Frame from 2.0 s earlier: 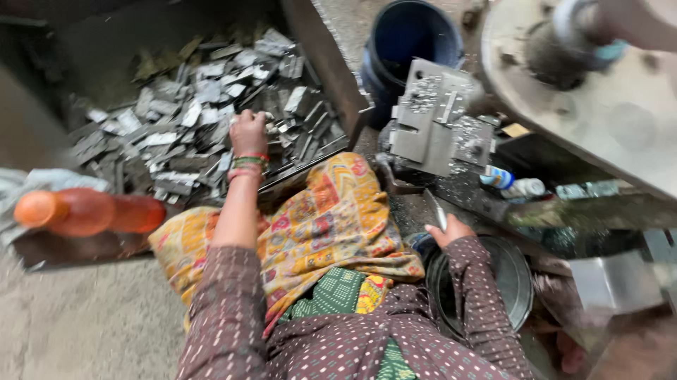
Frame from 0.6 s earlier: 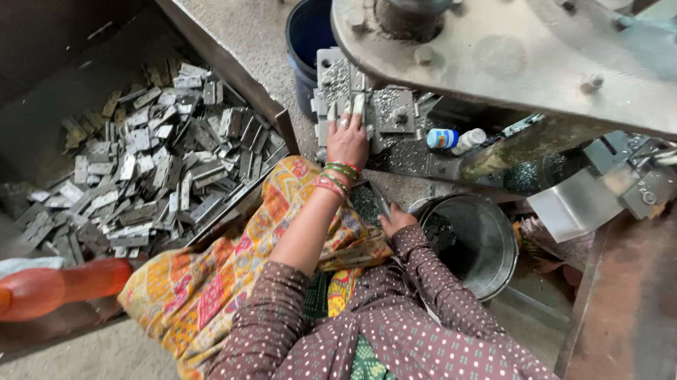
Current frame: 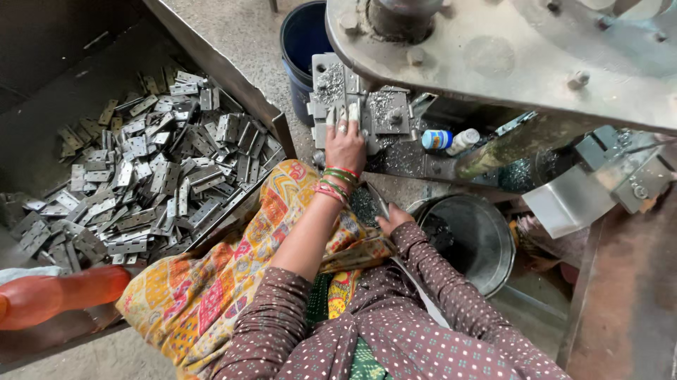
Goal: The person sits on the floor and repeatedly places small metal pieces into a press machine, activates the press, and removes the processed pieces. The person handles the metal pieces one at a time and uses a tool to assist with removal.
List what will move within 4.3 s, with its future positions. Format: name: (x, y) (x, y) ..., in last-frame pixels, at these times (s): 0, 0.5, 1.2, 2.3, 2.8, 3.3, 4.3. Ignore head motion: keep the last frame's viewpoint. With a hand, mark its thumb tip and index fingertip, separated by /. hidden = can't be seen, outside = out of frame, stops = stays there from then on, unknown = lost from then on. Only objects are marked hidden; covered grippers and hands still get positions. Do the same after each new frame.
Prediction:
small steel hinge: (352, 106) (353, 107) (352, 101) (348, 90) (356, 117) (351, 125) (354, 98)
left hand: (358, 140)/(356, 137) (362, 141)/(360, 143) (361, 131)/(356, 135) (355, 125)/(351, 126) (359, 143)/(360, 133) (364, 154)/(351, 137) (357, 130)/(355, 126)

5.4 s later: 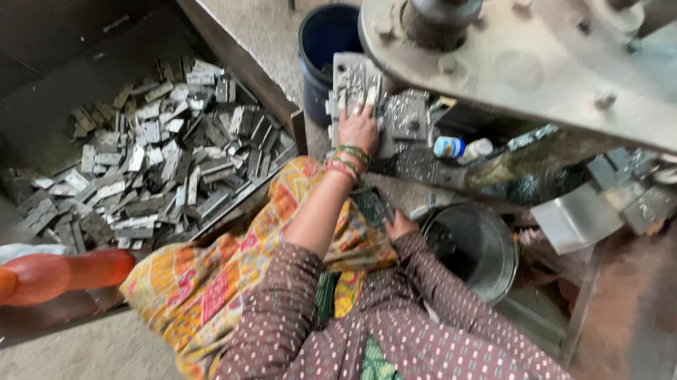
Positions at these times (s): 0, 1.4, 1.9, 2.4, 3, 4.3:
metal press lever handle: (388, 212) (400, 203) (391, 200) (402, 210) (402, 210) (392, 199)
small steel hinge: hidden (259, 95) (350, 128) (393, 189) (403, 199) (365, 110)
left hand: (374, 125)/(372, 125) (260, 116)/(253, 108) (344, 150)/(349, 126) (385, 196)/(391, 187) (392, 194)/(397, 183) (369, 135)/(365, 130)
right hand: (380, 218)/(391, 209) (390, 215)/(407, 210) (383, 215)/(401, 208) (396, 200)/(412, 184) (407, 205)/(413, 202) (384, 215)/(403, 205)

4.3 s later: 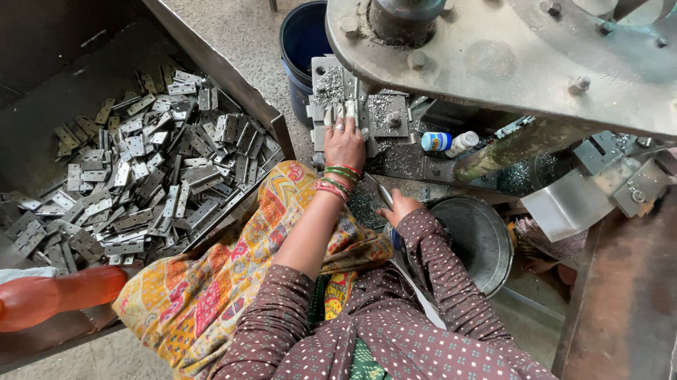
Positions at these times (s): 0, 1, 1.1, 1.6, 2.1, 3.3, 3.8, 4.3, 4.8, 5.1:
metal press lever handle: (385, 196) (386, 205) (387, 203) (385, 201) (385, 203) (386, 200) (378, 212) (378, 212) (380, 212) (409, 199)
small steel hinge: (352, 109) (355, 96) (354, 94) (353, 93) (354, 106) (352, 117) (352, 109) (354, 101) (354, 93) (357, 92)
left hand: (357, 134)/(353, 129) (359, 131)/(355, 126) (361, 124)/(357, 120) (354, 126)/(353, 125) (359, 135)/(349, 136) (359, 143)/(354, 140) (356, 140)/(354, 137) (354, 136)/(351, 135) (354, 121)/(352, 121) (334, 166)/(332, 147)
right hand: (379, 213)/(397, 202) (382, 218)/(396, 214) (383, 217)/(398, 212) (379, 215)/(396, 212) (379, 210)/(393, 201) (381, 204)/(391, 190) (374, 220)/(387, 206) (373, 224)/(386, 213) (373, 222)/(384, 216) (403, 210)/(415, 194)

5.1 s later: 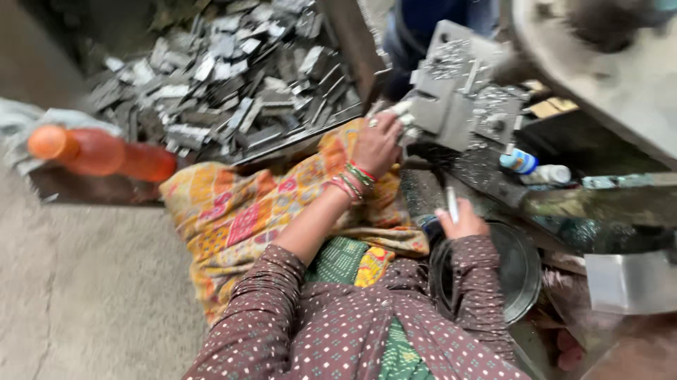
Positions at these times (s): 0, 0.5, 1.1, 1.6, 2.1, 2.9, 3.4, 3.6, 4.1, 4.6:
metal press lever handle: (452, 204) (464, 198) (435, 194) (425, 189) (419, 201) (414, 203) (412, 204) (424, 194) stops
small steel hinge: hidden (272, 100) (395, 77) (438, 124) (450, 91) (451, 87) (458, 74) (451, 100) (457, 102) (435, 114)
left hand: (395, 142)/(402, 122) (289, 111)/(290, 98) (383, 100)/(380, 87) (425, 158)/(425, 136) (431, 119)/(435, 103) (430, 120)/(428, 115) (431, 105)/(429, 107) (425, 137)/(418, 137) (429, 123)/(434, 116) (420, 146)/(421, 124)
right hand: (439, 211)/(457, 201) (454, 211)/(475, 198) (425, 205)/(444, 199) (416, 204)/(436, 191) (409, 208)/(427, 205) (406, 214)/(423, 208) (404, 211)/(422, 205) (411, 204)/(430, 205) stops

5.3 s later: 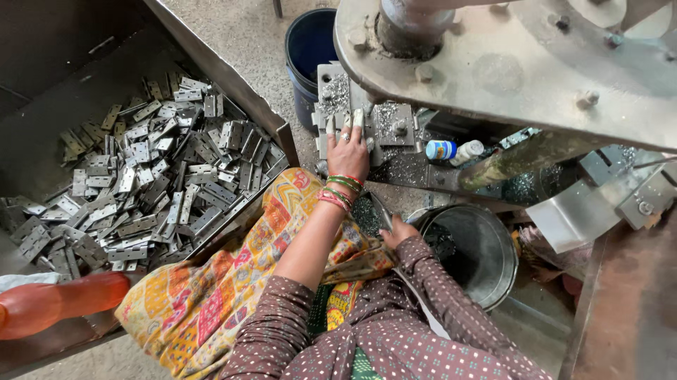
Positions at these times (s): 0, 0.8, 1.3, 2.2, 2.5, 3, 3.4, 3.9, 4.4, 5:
metal press lever handle: (384, 216) (384, 221) (416, 196) (399, 204) (391, 205) (387, 200) (383, 216) (384, 217) (382, 218) (385, 207)
small steel hinge: (358, 114) (357, 101) (362, 99) (362, 99) (362, 99) hidden hidden hidden hidden hidden
small steel hinge: hidden hidden hidden (292, 126) (357, 136) (357, 114) (357, 109) (355, 108) (358, 101) (365, 140)
left hand: (360, 145)/(358, 135) (358, 129)/(357, 127) (301, 178)/(291, 163) (293, 145)/(291, 137) (368, 170)/(364, 151) (361, 144)/(358, 138) (360, 143)/(358, 138) (357, 143)/(355, 138) (356, 131)/(356, 131) (361, 159)/(362, 144)
right hand: (379, 228)/(394, 214) (379, 229)/(390, 214) (408, 212)/(426, 205) (392, 218)/(410, 211) (386, 221)/(405, 207) (381, 217)/(401, 207) (379, 230)/(396, 214) (379, 232)/(392, 217) (377, 228)/(391, 220) (379, 222)/(395, 213)

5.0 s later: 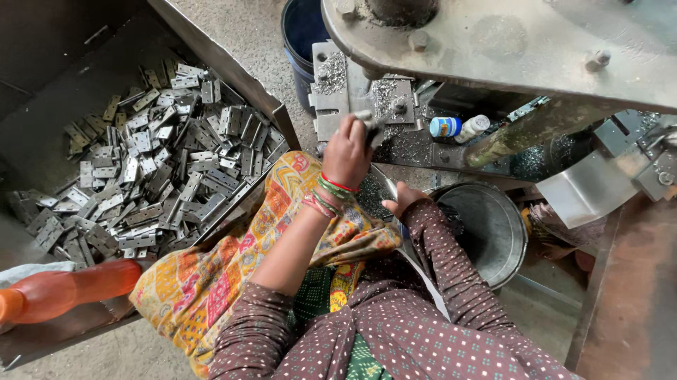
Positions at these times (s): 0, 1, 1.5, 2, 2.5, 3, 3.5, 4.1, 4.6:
metal press lever handle: (390, 189) (393, 190) (396, 191) (394, 190) (407, 197) (430, 181) (417, 186) (393, 188) (395, 186)
small steel hinge: (365, 119) (356, 95) (356, 91) (357, 81) stops
small steel hinge: hidden hidden hidden hidden hidden (214, 182) (229, 167) (359, 124) (361, 115)
left hand: (364, 141)/(364, 126) (362, 121)/(360, 108) (363, 117)/(360, 109) (360, 117)/(359, 115) (364, 139)/(362, 122) (235, 196)/(230, 177) (231, 185)/(233, 170) (370, 155)/(365, 140) (375, 149)/(365, 142)
right hand: (385, 205)/(401, 195) (387, 205)/(404, 196) (392, 209)/(407, 197) (390, 207)/(404, 201) (400, 206)/(416, 199) (423, 197)/(441, 186) (408, 200)/(425, 192) (386, 206)/(405, 190) (388, 202)/(407, 191)

